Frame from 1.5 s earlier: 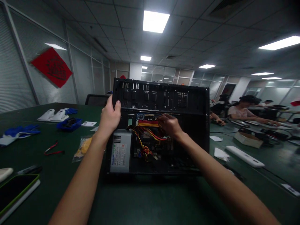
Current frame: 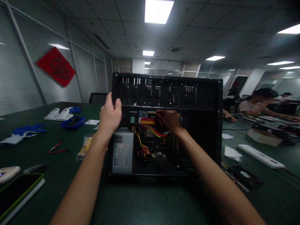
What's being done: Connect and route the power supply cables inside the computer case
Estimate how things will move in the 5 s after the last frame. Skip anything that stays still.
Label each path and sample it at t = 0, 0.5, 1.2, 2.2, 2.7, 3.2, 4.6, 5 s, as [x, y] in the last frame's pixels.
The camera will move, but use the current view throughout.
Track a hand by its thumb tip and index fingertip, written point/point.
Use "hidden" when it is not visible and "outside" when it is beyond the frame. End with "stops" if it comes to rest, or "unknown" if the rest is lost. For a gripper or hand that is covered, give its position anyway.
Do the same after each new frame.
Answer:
black open computer case: [164, 126] [163, 126] [164, 126] [163, 127] [163, 127] [163, 126] [169, 129] [170, 128]
thick multicolored main power cable bundle: [158, 133] [158, 132] [157, 136] [157, 126] [156, 127] [164, 133] hidden [153, 124]
right hand: [157, 114]/[155, 112] [157, 114]/[155, 113] [163, 121]/[164, 119] [160, 113]/[158, 112] [158, 116]/[157, 115] [174, 139]/[166, 132] unknown

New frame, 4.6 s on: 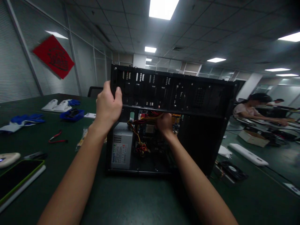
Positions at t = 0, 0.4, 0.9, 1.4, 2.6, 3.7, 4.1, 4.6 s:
black open computer case: [168, 123] [169, 122] [167, 123] [164, 124] [157, 123] [158, 119] [182, 95] [163, 115]
thick multicolored main power cable bundle: hidden [153, 118] [154, 117] [158, 116] [173, 115] stops
left hand: [118, 89]/[117, 85] [119, 89]/[117, 85] [119, 89]/[118, 87] [119, 88]/[115, 84] [127, 81]/[109, 57] [159, 75]/[139, 76] [113, 58]/[85, 90] [111, 124]/[103, 145]

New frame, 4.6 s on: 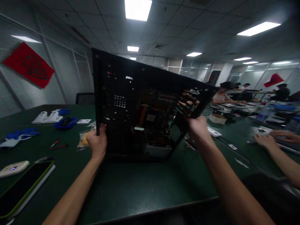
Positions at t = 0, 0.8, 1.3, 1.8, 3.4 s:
thick multicolored main power cable bundle: [140, 116] [140, 116] [133, 119] [147, 120] [142, 127]
left hand: [104, 123]/[100, 138] [106, 130]/[104, 131] [108, 94]/[110, 94] [129, 105]/[128, 106] [135, 138]/[131, 139]
right hand: [182, 114]/[182, 110] [168, 119]/[168, 113] [130, 122]/[129, 118] [155, 122]/[153, 123] [139, 114]/[134, 114]

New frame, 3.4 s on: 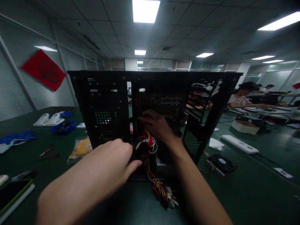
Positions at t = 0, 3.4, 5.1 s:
thick multicolored main power cable bundle: [147, 143] [138, 130] [138, 131]
right hand: [144, 121]/[136, 120] [137, 126]/[133, 128] [137, 126]/[135, 127]

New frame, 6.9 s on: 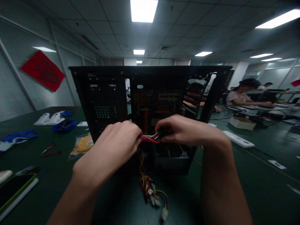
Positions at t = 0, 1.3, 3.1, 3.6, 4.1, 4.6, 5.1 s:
thick multicolored main power cable bundle: [149, 138] [132, 134] [133, 129] [132, 128] [133, 128] stops
left hand: [138, 137]/[136, 140] [103, 119]/[88, 121] [98, 96]/[89, 99] [97, 97]/[86, 99] stops
right hand: [162, 142]/[155, 136] [134, 133]/[136, 136] [131, 127]/[134, 127] [132, 127]/[135, 127] [132, 128]/[135, 127] [134, 129]/[130, 117] [132, 128]/[123, 119]

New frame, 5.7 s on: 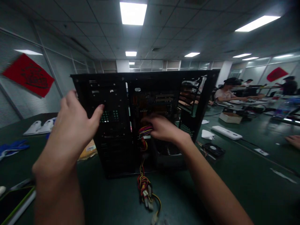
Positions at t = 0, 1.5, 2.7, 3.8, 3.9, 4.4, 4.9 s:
thick multicolored main power cable bundle: [145, 130] [158, 198] [136, 176] [152, 193] [144, 184] [157, 198] [166, 191]
red and yellow cable bundle with white connectors: [145, 189] [145, 189] [171, 143] [174, 159] [177, 180] [179, 203] [179, 203]
left hand: [101, 105]/[68, 81] [156, 214]/[154, 175] [141, 194]/[131, 160] [153, 205]/[154, 180] [148, 196]/[143, 173] [159, 208]/[159, 172] [159, 213]/[164, 193]
right hand: [150, 130]/[140, 125] [153, 195]/[152, 174] [185, 139]/[174, 142] [185, 150]/[172, 150] [186, 159]/[171, 164] [161, 184]/[152, 171] [165, 174]/[157, 161]

